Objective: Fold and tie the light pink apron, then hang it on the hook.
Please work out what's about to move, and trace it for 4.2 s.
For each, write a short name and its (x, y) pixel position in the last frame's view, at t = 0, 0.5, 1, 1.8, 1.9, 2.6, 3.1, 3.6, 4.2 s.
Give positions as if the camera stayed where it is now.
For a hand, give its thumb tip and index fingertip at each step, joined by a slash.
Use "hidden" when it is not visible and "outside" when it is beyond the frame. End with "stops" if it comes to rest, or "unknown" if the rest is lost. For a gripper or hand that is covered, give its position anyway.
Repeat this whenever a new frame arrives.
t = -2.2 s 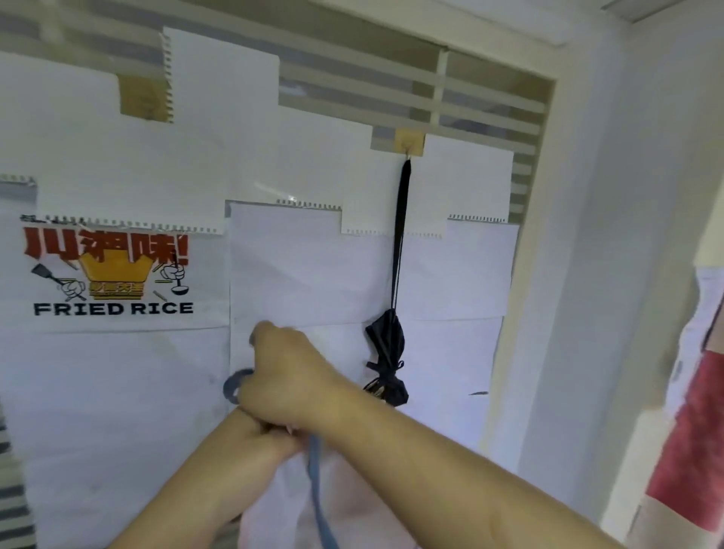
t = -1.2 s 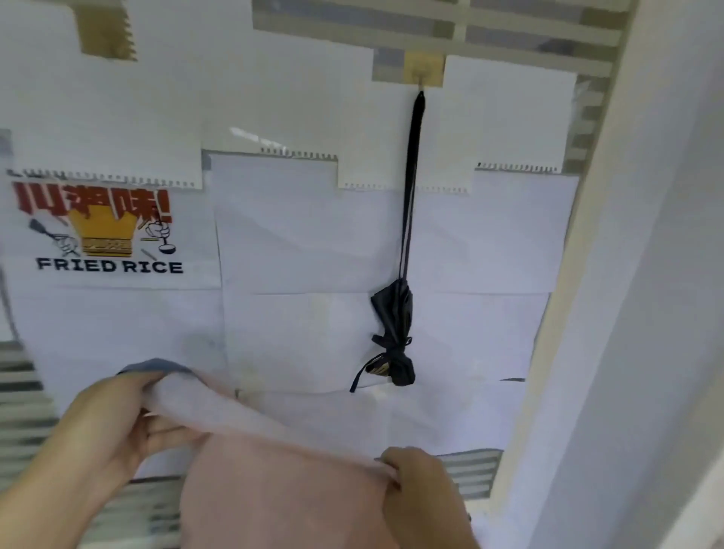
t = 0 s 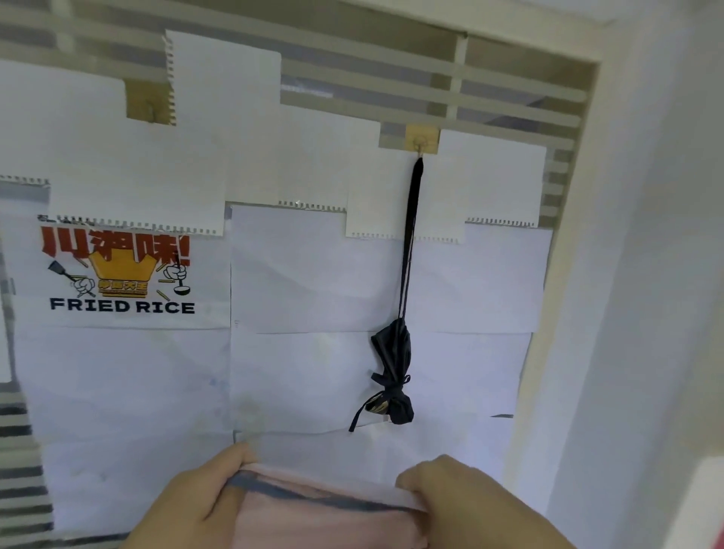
light pink apron with blue straps: (330, 518) outside outside (300, 498) (297, 506) outside outside outside outside

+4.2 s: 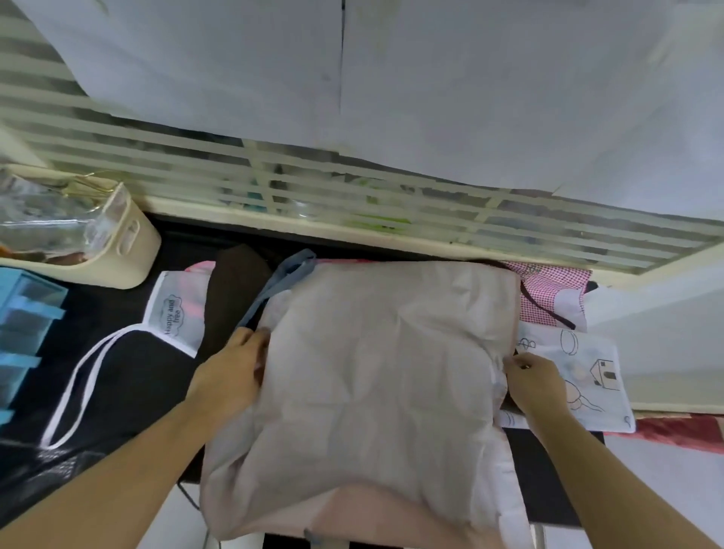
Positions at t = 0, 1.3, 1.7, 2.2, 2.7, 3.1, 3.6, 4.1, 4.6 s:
light pink apron with blue straps: (368, 402) (360, 387) (360, 376) (370, 384) (373, 403) (382, 392) (352, 405) (337, 406) (376, 435)
left hand: (263, 365)/(268, 333) (338, 414)/(330, 338) (328, 450)/(368, 386) (403, 458)/(401, 387) (399, 461)/(398, 388) (381, 443)/(384, 414) outside/(359, 459) (396, 447)/(388, 434) (215, 448)/(221, 476)
right hand: (508, 360)/(501, 372) (430, 406)/(443, 346) (504, 479)/(546, 456) outside/(508, 531) outside (583, 469)/(564, 460) (545, 435)/(547, 405) (604, 447)/(569, 416) (643, 522)/(669, 518)

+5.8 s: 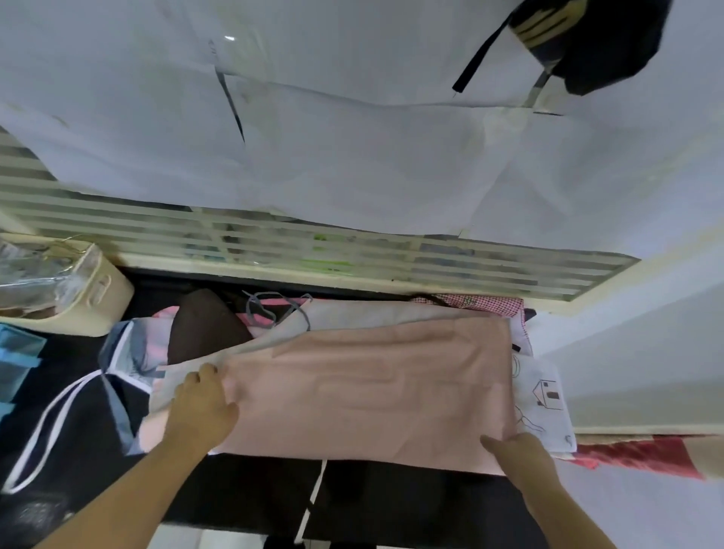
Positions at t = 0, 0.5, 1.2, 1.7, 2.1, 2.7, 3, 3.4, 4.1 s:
light pink apron with blue straps: (356, 391) (341, 398) (337, 394) (328, 397) (324, 401) (336, 404) (344, 386) (342, 387) (323, 393)
left hand: (227, 406)/(212, 380) (183, 400)/(182, 398) (176, 396)/(158, 402) (156, 418)/(156, 425) (155, 410)/(142, 380) (291, 351)/(288, 357) (289, 324)/(289, 328) (301, 378)/(310, 353) (266, 382)/(271, 353)
right hand: (484, 443)/(501, 449) (516, 453)/(519, 472) (342, 403)/(342, 393) (284, 464)/(275, 440) (288, 453)/(293, 449) (429, 351)/(419, 326) (441, 319)/(441, 323) (381, 390)/(377, 348) (371, 410)/(373, 372)

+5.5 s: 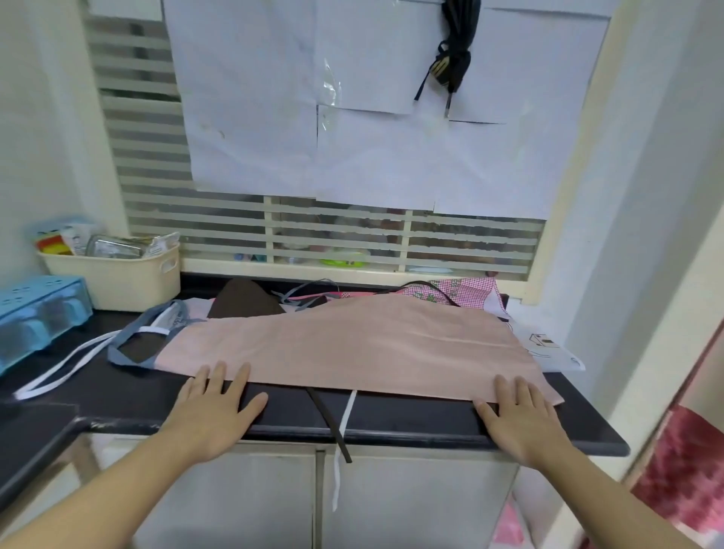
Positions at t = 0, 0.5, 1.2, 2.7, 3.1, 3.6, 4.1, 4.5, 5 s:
light pink apron with blue straps: (362, 349) (356, 351) (351, 356) (361, 380) (346, 361) (356, 367) (339, 372) (327, 369) (330, 368)
left hand: (259, 392)/(243, 359) (311, 389)/(321, 372) (275, 388)/(265, 396) (179, 383)/(184, 367) (193, 322)/(186, 319) (350, 343)/(355, 328) (331, 374)/(324, 343) (355, 376)/(358, 350) (377, 390)/(362, 353)
right hand: (480, 397)/(501, 376) (382, 399)/(375, 378) (488, 400)/(470, 396) (555, 411)/(555, 408) (541, 347)/(544, 360) (384, 341)/(385, 323) (468, 367)/(478, 352) (522, 385)/(543, 401) (488, 362)/(481, 360)

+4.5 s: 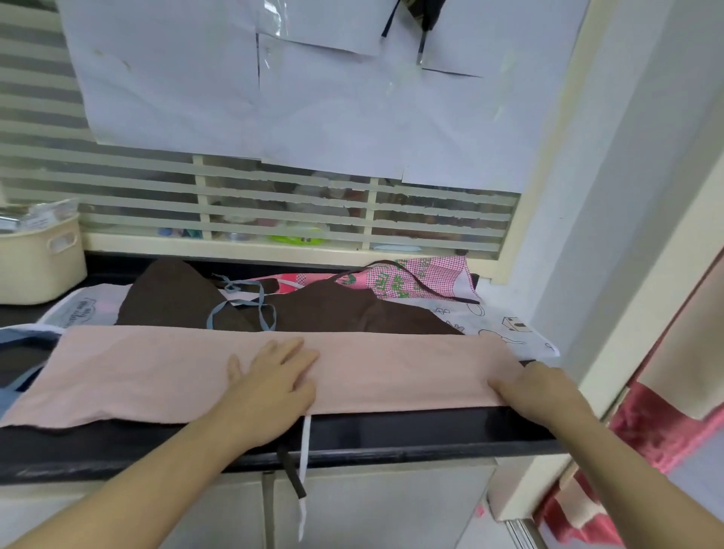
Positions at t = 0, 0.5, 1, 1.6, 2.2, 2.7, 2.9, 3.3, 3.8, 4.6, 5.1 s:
light pink apron with blue straps: (277, 371) (280, 371) (259, 370) (204, 370) (273, 361) (287, 374) (296, 364) (292, 371) (289, 370) (317, 369) (314, 373)
left hand: (310, 380)/(315, 347) (337, 396)/(320, 350) (340, 405)/(316, 352) (124, 306)/(156, 335) (250, 366)/(251, 368) (282, 317)/(282, 326) (288, 289)/(288, 295) (340, 337)/(348, 340) (337, 360)/(358, 353) (434, 375)/(417, 343) (443, 392)/(434, 356)
right hand: (500, 379)/(521, 394) (466, 357)/(458, 354) (399, 345)/(392, 329) (233, 403)/(210, 360) (467, 346)/(454, 330) (470, 382)/(473, 378) (473, 385)/(475, 380) (473, 385)/(475, 380) (486, 364)/(477, 376) (505, 379)/(494, 365) (547, 354)/(519, 360)

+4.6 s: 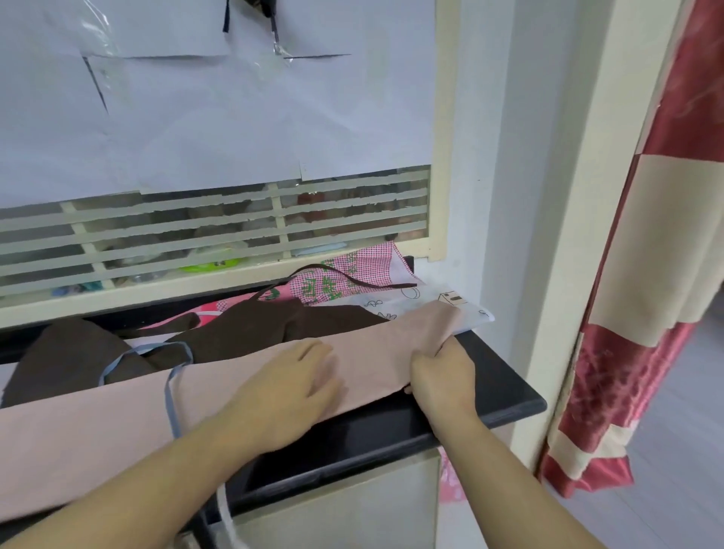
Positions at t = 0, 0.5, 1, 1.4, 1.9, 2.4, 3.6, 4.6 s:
light pink apron with blue straps: (209, 408) (218, 409) (191, 416) (153, 430) (95, 438) (62, 448) (87, 449) (248, 422)
left hand: (343, 380)/(332, 347) (366, 393)/(358, 355) (343, 383)/(348, 351) (127, 395)/(140, 404) outside/(34, 441) outside (90, 476)/(72, 412) (258, 415)/(259, 375)
right hand: (424, 364)/(413, 351) (464, 325)/(441, 338) (421, 357)/(410, 358) (324, 283)/(325, 304) (154, 469)/(127, 433) (242, 437)/(219, 412) (235, 405)/(236, 404) (291, 399)/(290, 368)

